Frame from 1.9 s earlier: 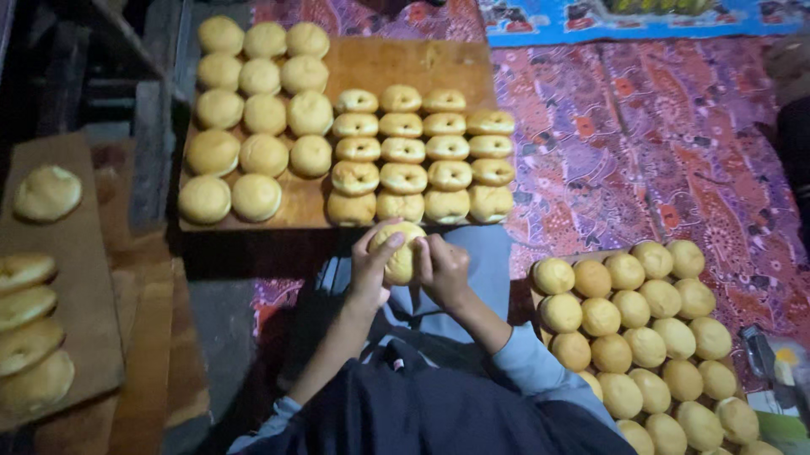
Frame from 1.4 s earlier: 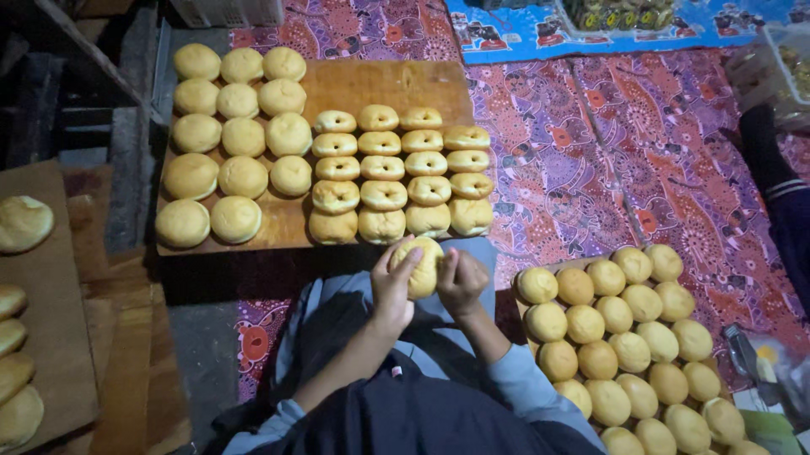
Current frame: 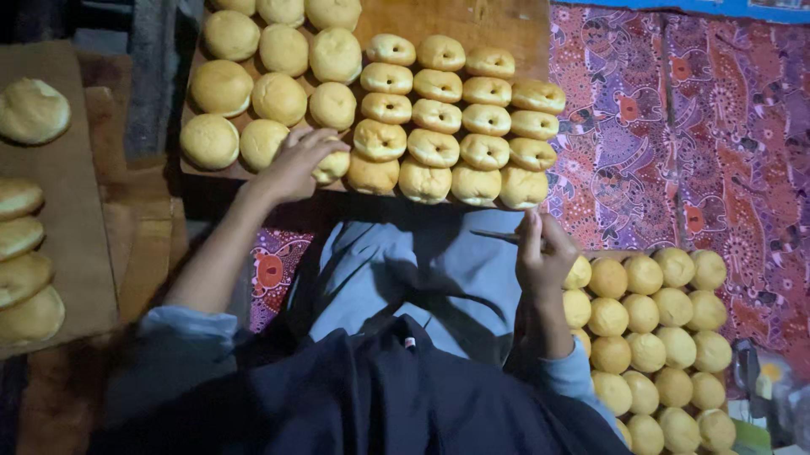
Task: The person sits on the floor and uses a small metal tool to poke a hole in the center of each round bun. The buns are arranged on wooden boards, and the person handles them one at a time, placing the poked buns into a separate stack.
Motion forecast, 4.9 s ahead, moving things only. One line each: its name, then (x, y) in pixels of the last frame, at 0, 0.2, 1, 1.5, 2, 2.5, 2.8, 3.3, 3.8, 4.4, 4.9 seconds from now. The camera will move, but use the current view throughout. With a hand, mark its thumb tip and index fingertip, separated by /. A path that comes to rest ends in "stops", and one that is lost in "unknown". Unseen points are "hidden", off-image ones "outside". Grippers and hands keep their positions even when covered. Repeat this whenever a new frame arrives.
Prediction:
small metal poking tool: (499, 235) (511, 250) (511, 265) (514, 275) (510, 278) (511, 279) (503, 274) (470, 255) (414, 216) hidden hidden
round golden bun: (328, 164) (325, 157) (325, 157) (323, 160) (328, 159) (347, 185) stops
round golden bun: (333, 106) (333, 106) (333, 106) (333, 106) (333, 106) (333, 106) (333, 106) (350, 132) (360, 200) (417, 224) (407, 213)
large wooden board: (370, 82) (370, 82) (370, 82) (370, 82) (370, 82) (370, 85) (371, 100) stops
left hand: (312, 179)/(349, 148) (323, 196)/(343, 156) (304, 187)/(322, 156) (328, 196)/(314, 155) (334, 193)/(300, 150) (172, 142)/(197, 142) (202, 202)/(203, 194) (362, 135)/(331, 107) (346, 176)/(349, 170) (408, 200)/(413, 190) (405, 191)/(408, 182)
right hand: (535, 212)/(522, 229) (545, 228)/(534, 244) (542, 246)/(530, 265) (540, 256)/(527, 271) (540, 262)/(528, 272) (539, 267)/(525, 280) (531, 259)/(519, 275) (499, 232)/(488, 248) (449, 211)/(443, 215) (439, 200)/(440, 212) (428, 185)/(433, 203)

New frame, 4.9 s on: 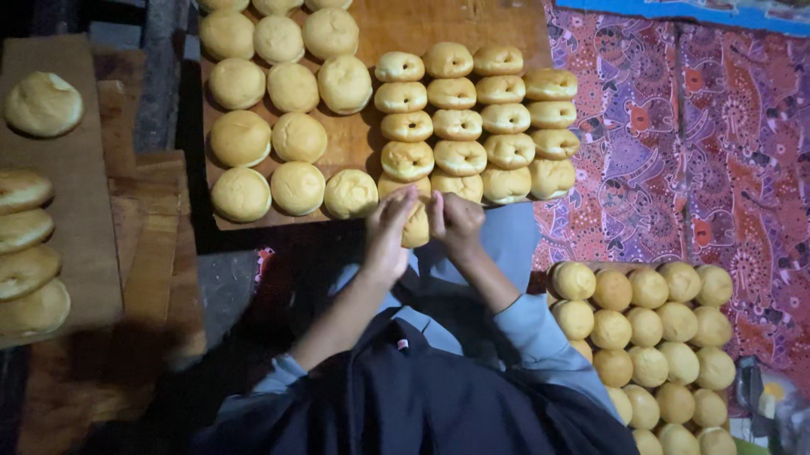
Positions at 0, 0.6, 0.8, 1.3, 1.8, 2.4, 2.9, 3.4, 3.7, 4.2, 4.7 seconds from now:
small metal poking tool: hidden (493, 230) (517, 249) (500, 246) (454, 224) hidden hidden (465, 219) (515, 248) (555, 308) (513, 302)
round golden bun: (413, 220) (356, 159) stops
round golden bun: (344, 85) (344, 85) (344, 85) (356, 86) (435, 185) (454, 216) (439, 222) (436, 206) (401, 181) (356, 124) (350, 126)
left hand: (411, 196)/(415, 186) (345, 186)/(369, 156) (353, 183)/(366, 150) (353, 108)/(308, 75) (402, 187)/(406, 161) (442, 202)/(442, 184) (422, 197)/(430, 186) (434, 246)/(435, 181) (391, 214)/(395, 152) (352, 135)/(367, 103) (341, 39)/(306, 11)
right hand: (434, 191)/(439, 209) (531, 212)/(519, 230) (553, 233)/(540, 248) (535, 228)/(520, 247) (487, 222)/(475, 227) (480, 205)/(472, 218) (463, 200)/(462, 218) (490, 195)/(494, 214) (550, 219)/(542, 239) (585, 292)/(574, 307) (537, 296)/(525, 305)

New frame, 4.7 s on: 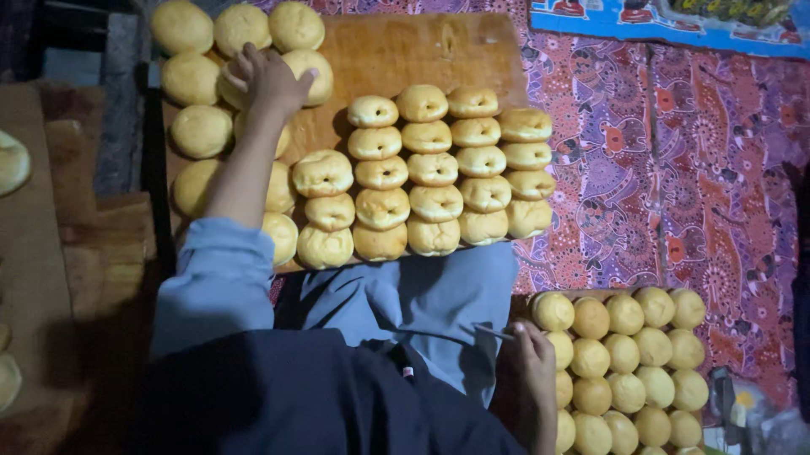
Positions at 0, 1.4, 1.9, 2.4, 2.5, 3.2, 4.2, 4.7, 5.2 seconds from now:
small metal poking tool: (495, 332) hidden (466, 266) (518, 291) (528, 295) (592, 325) (573, 315) (560, 310) (448, 266)
round golden bun: (305, 77) (462, 283) (439, 285) (426, 270) (421, 267) (322, 141) stops
round golden bun: (296, 28) (296, 28) (296, 28) (296, 28) (296, 28) (296, 28) (296, 28) (322, 44) (400, 242)
left hand: (314, 70)/(276, 42) (454, 255)/(450, 233) (435, 248)/(441, 239) (440, 284)/(428, 231) (423, 289)/(427, 226) (316, 145)/(328, 125) (303, 96)/(292, 106) (337, 64)/(303, 38) (382, 222)/(384, 199)
right hand: (518, 327)/(507, 335) (505, 267)/(491, 276) (482, 260)/(473, 269) (453, 230)/(450, 244) (461, 231)/(456, 242) (635, 329)/(610, 338) (615, 315)/(592, 324) (597, 308)/(579, 313) (489, 271)/(477, 273)

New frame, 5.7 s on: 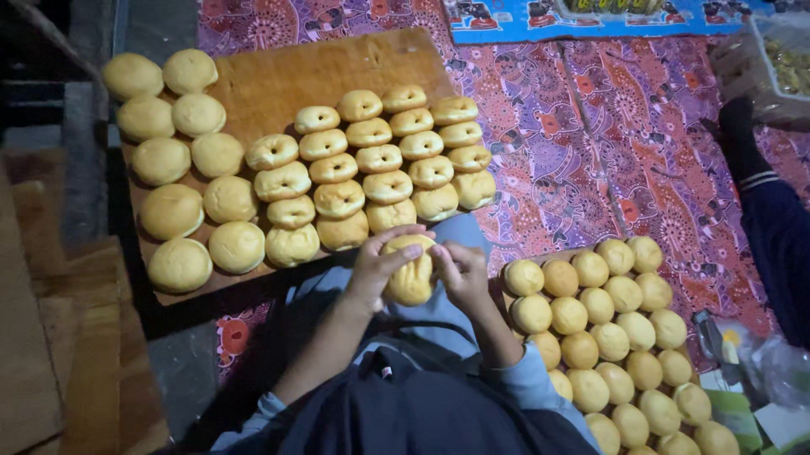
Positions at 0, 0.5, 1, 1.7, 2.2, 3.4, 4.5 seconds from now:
round golden bun: (410, 268) (401, 266) (406, 260) (385, 258) (389, 259) (274, 128) (269, 125)
left hand: (416, 248)/(421, 231) (404, 243)/(409, 232) (404, 242)/(404, 231) (382, 243)/(387, 233) (401, 291)/(395, 237) (270, 133)/(267, 97) (376, 285)/(347, 248)
right hand: (434, 247)/(435, 267) (425, 240)/(422, 249) (450, 234)/(444, 250) (431, 233)/(422, 246) (427, 235)/(419, 246) (523, 266)/(509, 281) (529, 277)/(516, 290)

